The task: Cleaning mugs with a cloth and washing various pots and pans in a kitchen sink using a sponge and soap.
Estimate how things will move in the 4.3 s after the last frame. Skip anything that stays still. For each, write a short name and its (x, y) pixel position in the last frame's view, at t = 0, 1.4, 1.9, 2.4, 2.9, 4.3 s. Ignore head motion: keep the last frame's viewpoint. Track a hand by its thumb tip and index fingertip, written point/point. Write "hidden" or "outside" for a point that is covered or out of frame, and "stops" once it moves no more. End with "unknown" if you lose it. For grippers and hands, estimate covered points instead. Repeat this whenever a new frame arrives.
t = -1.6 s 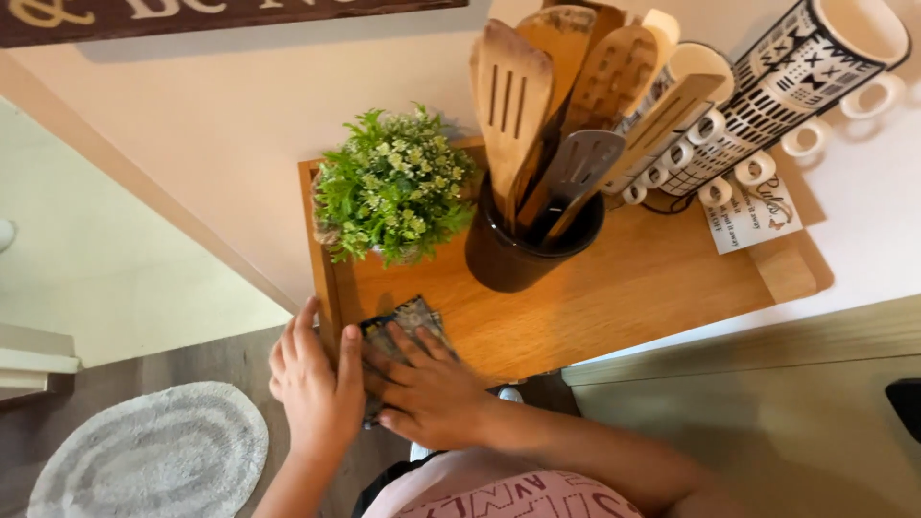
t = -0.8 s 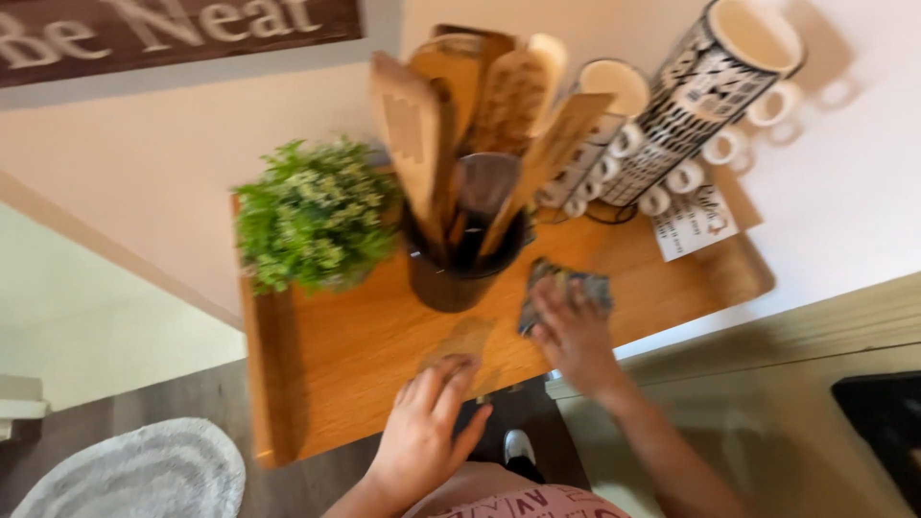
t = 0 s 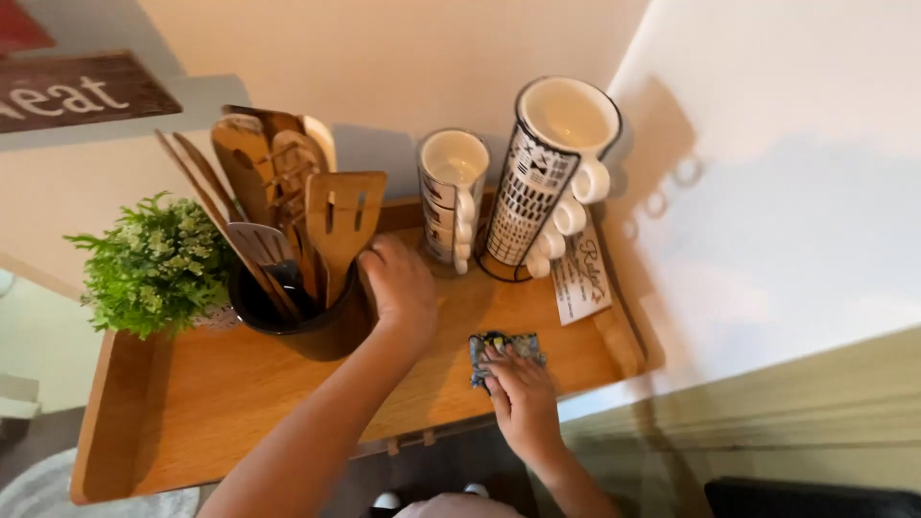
blue patterned cloth: (505, 354) (487, 353) (494, 381) (519, 375) (556, 354) (571, 444)
small yellow and black figurine: hidden (421, 410) (440, 450) (459, 442) (425, 408) (494, 307)
left hand: (415, 270)/(396, 254) (427, 453)/(389, 423) (428, 467)/(425, 475) (446, 458)/(433, 470) (452, 462)/(384, 416) (509, 337)/(487, 291)
right hand: (491, 377)/(483, 365) (490, 348)/(468, 349) (484, 358)/(467, 346) (518, 366)/(503, 356) (591, 350)/(561, 330) (595, 415)/(551, 419)

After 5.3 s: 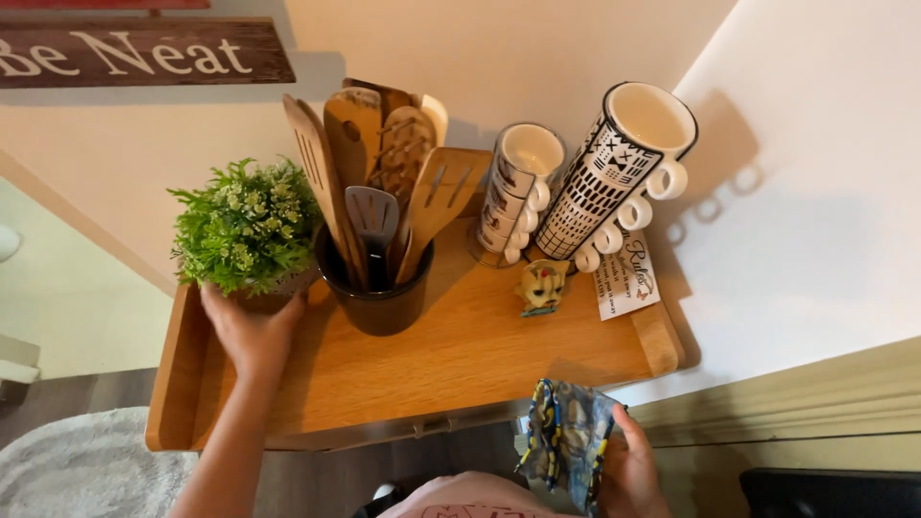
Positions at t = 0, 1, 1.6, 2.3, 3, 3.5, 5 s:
blue patterned cloth: (567, 439) (490, 390) (481, 383) (469, 375) (428, 345) (419, 344) (461, 332)
green plant in rope-handled pot: (252, 233) (343, 406) (465, 365) (391, 384) (344, 392) (345, 402) (376, 398)
left hand: (300, 294)/(205, 273) (403, 387)/(343, 339) (442, 467)/(407, 366) (393, 450)/(308, 333) (343, 431)/(315, 353) (358, 452)/(330, 367) (334, 428)/(372, 410)
right hand: (616, 407)/(561, 405) (516, 381)/(488, 380) (497, 384)/(524, 333) (430, 407)/(439, 365) (426, 371)/(416, 327) (410, 366)/(415, 326) (459, 350)/(464, 328)

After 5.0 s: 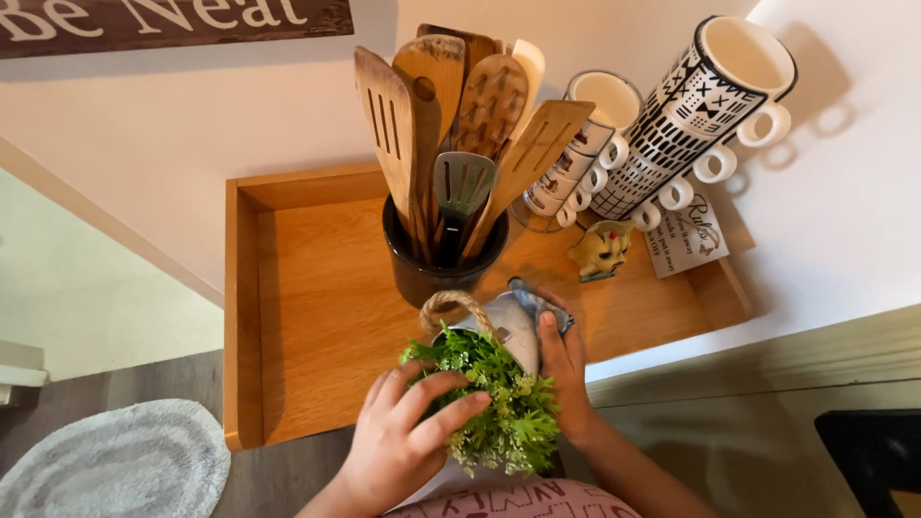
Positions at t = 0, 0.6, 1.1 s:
blue patterned cloth: (538, 304) (494, 333) (460, 356)
green plant in rope-handled pot: (485, 381) (402, 362) (316, 282)
left hand: (431, 414)/(480, 394) (354, 407)/(354, 294) (277, 317)/(258, 196)
right hand: (544, 323)/(537, 299) (468, 342)/(458, 369) (477, 345)/(481, 378)

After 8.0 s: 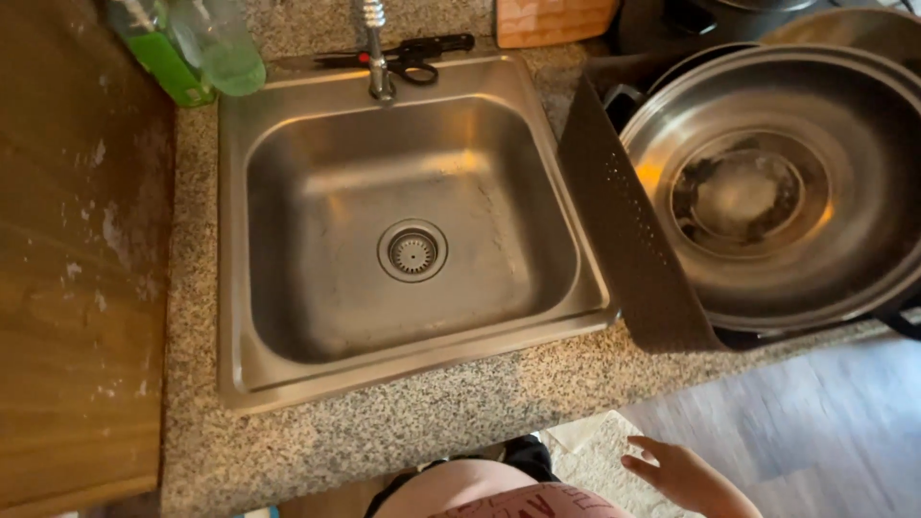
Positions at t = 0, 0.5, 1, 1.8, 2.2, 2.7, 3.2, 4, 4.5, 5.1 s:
wide steel two-handled pot: (770, 187) (770, 187) (770, 187) (741, 201) (797, 148) (847, 28) (429, 284) (413, 251) (411, 256) (444, 281)
small black two-handled pot: (696, 62) (696, 62) (696, 62) (696, 62) (696, 62) (696, 62) (696, 62) (696, 62) (696, 62) (703, 167)
right hand: (623, 458)/(627, 439) (672, 436)/(672, 418) (701, 469)/(696, 481) outside outside outside (694, 197)/(665, 225) (516, 189)/(528, 209) (495, 241)/(500, 232) outside

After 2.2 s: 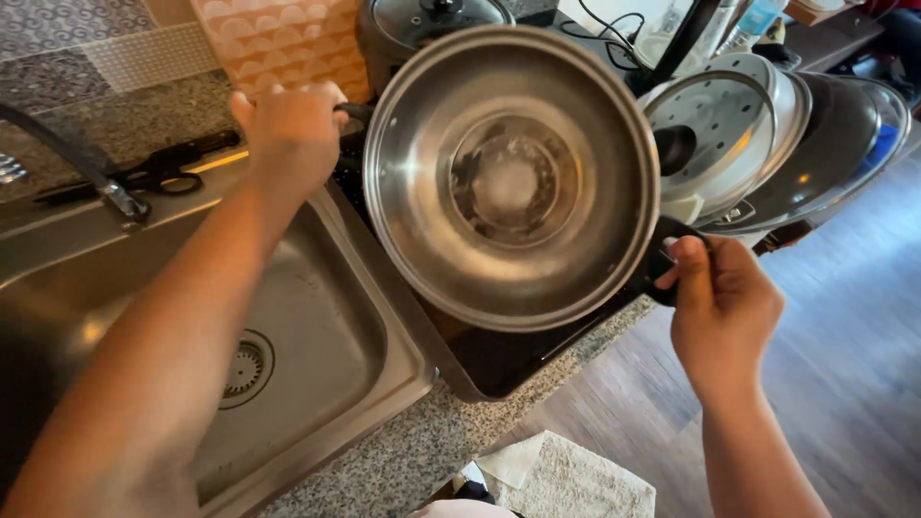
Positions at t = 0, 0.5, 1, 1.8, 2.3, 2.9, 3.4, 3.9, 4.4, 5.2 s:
wide steel two-handled pot: (511, 178) (452, 94) (160, 441) (221, 367) (210, 379) (250, 396) stops
small black two-handled pot: (458, 206) (458, 206) (458, 206) (458, 206) (458, 206) (468, 202) (472, 204) (486, 154) (348, 189) (186, 371)
left hand: (336, 111)/(338, 112) outside/(111, 20) outside (53, 405)/(41, 398) (78, 405)/(40, 397) (377, 189)/(390, 175) (370, 200)/(383, 187) (368, 172)/(389, 116) (145, 286)/(133, 186) (77, 479)/(55, 435)
right hand: (691, 240)/(674, 251) (734, 133)/(712, 165) (359, 282)/(357, 310) (295, 277)/(328, 286) (233, 362)/(253, 343) (598, 177)/(625, 203) (595, 183)/(617, 185) (636, 149)/(630, 153) (579, 134)/(578, 112) (277, 285)/(304, 286)

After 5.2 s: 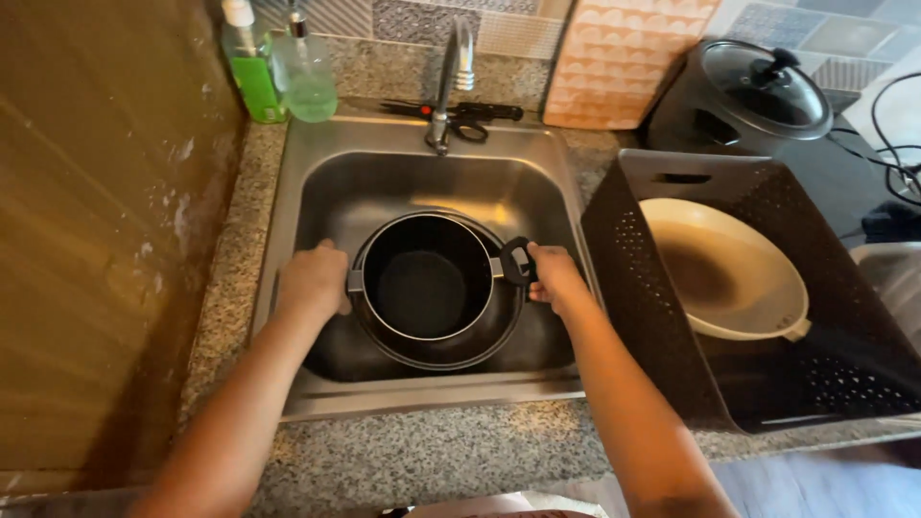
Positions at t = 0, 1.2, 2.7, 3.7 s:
cream frying pan with black handle: (712, 269) (698, 266) (759, 253) (546, 222)
left hand: (338, 313)/(334, 275) (411, 349)/(404, 297) (386, 407)/(387, 402) unknown
right hand: (529, 245)/(535, 256) (852, 370)/outside (860, 429)/(875, 459) (705, 420)/(697, 338)

